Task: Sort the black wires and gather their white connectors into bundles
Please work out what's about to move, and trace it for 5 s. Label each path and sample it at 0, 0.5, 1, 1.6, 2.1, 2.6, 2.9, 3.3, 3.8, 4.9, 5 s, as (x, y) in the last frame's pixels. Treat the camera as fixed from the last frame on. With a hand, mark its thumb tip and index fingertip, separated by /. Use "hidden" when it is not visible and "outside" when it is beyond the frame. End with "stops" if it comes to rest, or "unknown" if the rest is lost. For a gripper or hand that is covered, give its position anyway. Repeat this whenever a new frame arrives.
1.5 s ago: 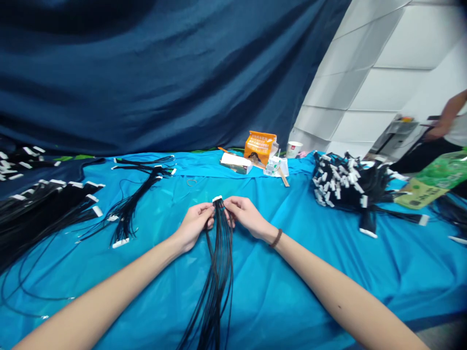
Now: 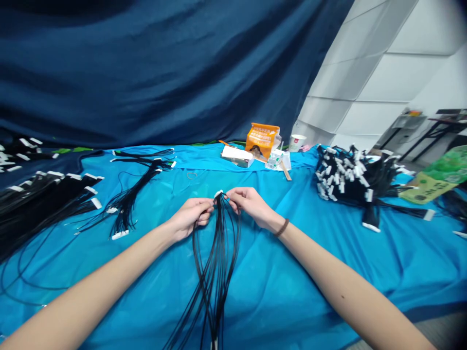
black wire harness with white connectors: (218, 262) (222, 262) (226, 261) (226, 262) (229, 262) (227, 260) (223, 252) (227, 247) (209, 207) (202, 212) (201, 212)
left hand: (218, 203)/(218, 208) (220, 202)/(219, 207) (219, 202)/(222, 202) (219, 202)/(219, 201) (217, 202)/(216, 200) (218, 200)/(218, 200) (209, 197)/(212, 195) (220, 200)/(223, 211) (194, 180)/(196, 187) (191, 187)/(189, 186) (189, 186)/(188, 185)
right hand: (226, 194)/(228, 203) (225, 197)/(224, 203) (226, 198)/(225, 203) (224, 199)/(227, 202) (223, 197)/(225, 199) (224, 195)/(223, 199) (229, 195)/(222, 186) (227, 197)/(221, 187) (229, 201)/(217, 185) (277, 152)/(259, 158) (266, 157)/(255, 163)

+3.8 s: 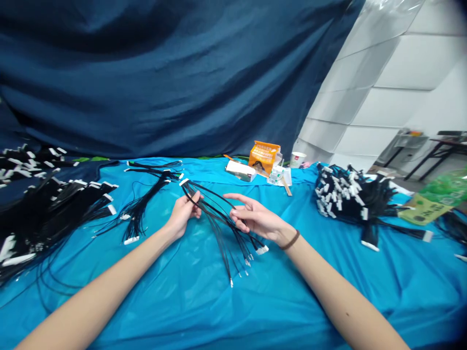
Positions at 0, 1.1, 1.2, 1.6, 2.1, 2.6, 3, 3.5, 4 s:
black wire harness with white connectors: (215, 218) (208, 222) (207, 222) (204, 229) (212, 232) (225, 246) (232, 253) (235, 259) (238, 264)
left hand: (203, 193)/(203, 198) (199, 199)/(197, 197) (197, 198)/(195, 196) (200, 197)/(201, 198) (219, 205)/(225, 207) (243, 232)/(246, 241) (251, 251)/(247, 258) (252, 261)/(255, 283) (229, 314)/(220, 336)
right hand: (234, 213)/(223, 198) (277, 172)/(261, 176) (267, 176)/(257, 180) (271, 175)/(262, 182) (254, 185)/(244, 195) (250, 184)/(236, 186) (236, 196)/(226, 193) (235, 202)/(228, 204) (230, 210)/(224, 213)

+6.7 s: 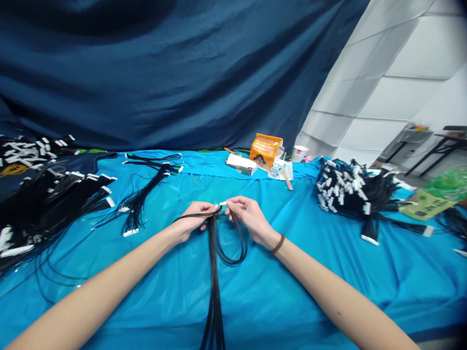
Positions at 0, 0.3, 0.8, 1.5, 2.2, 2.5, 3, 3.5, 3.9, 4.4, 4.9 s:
black wire harness with white connectors: (214, 255) (217, 256) (217, 257) (218, 250) (221, 246) (220, 243) stops
left hand: (223, 205)/(222, 217) (222, 206)/(225, 216) (221, 204)/(219, 213) (216, 207)/(220, 205) (216, 207)/(219, 206) (212, 205)/(216, 203) (216, 208)/(220, 206) (215, 208)/(219, 206) (219, 207)/(222, 207) (213, 205)/(216, 204) (215, 205)/(217, 204)
right hand: (226, 202)/(226, 205) (223, 207)/(222, 210) (222, 216)/(219, 204) (240, 194)/(241, 195) (235, 196)/(235, 182) (231, 207)/(225, 187) (232, 207)/(226, 204) (232, 207)/(226, 205) (232, 207)/(223, 200) (225, 222)/(214, 219) (225, 213)/(219, 211)

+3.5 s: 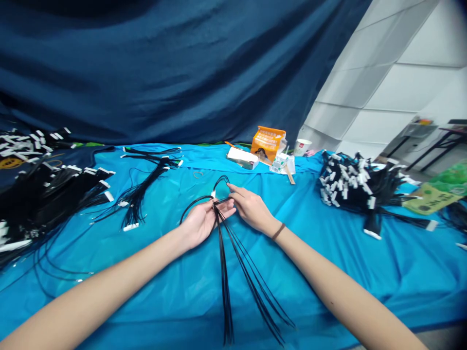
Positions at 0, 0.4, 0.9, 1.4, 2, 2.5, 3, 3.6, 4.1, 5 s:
right hand: (233, 201)/(227, 199) (233, 201)/(224, 194) (226, 216)/(215, 213) (227, 206)/(221, 205) (236, 198)/(232, 200) (232, 203)/(232, 207) (231, 203)/(234, 209) stops

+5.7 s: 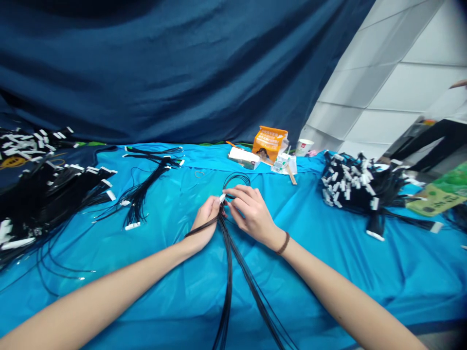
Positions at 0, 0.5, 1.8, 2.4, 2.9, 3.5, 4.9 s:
left hand: (221, 199)/(225, 209) (223, 199)/(224, 203) (211, 193)/(218, 200) (210, 193)/(217, 199) (211, 193)/(217, 199) (210, 193)/(217, 198) (221, 198)/(227, 204)
right hand: (229, 208)/(230, 211) (230, 214)/(221, 209) (237, 203)/(236, 209) (235, 207)/(233, 215) (237, 204)/(233, 216) (237, 201)/(237, 213) (233, 205)/(233, 213)

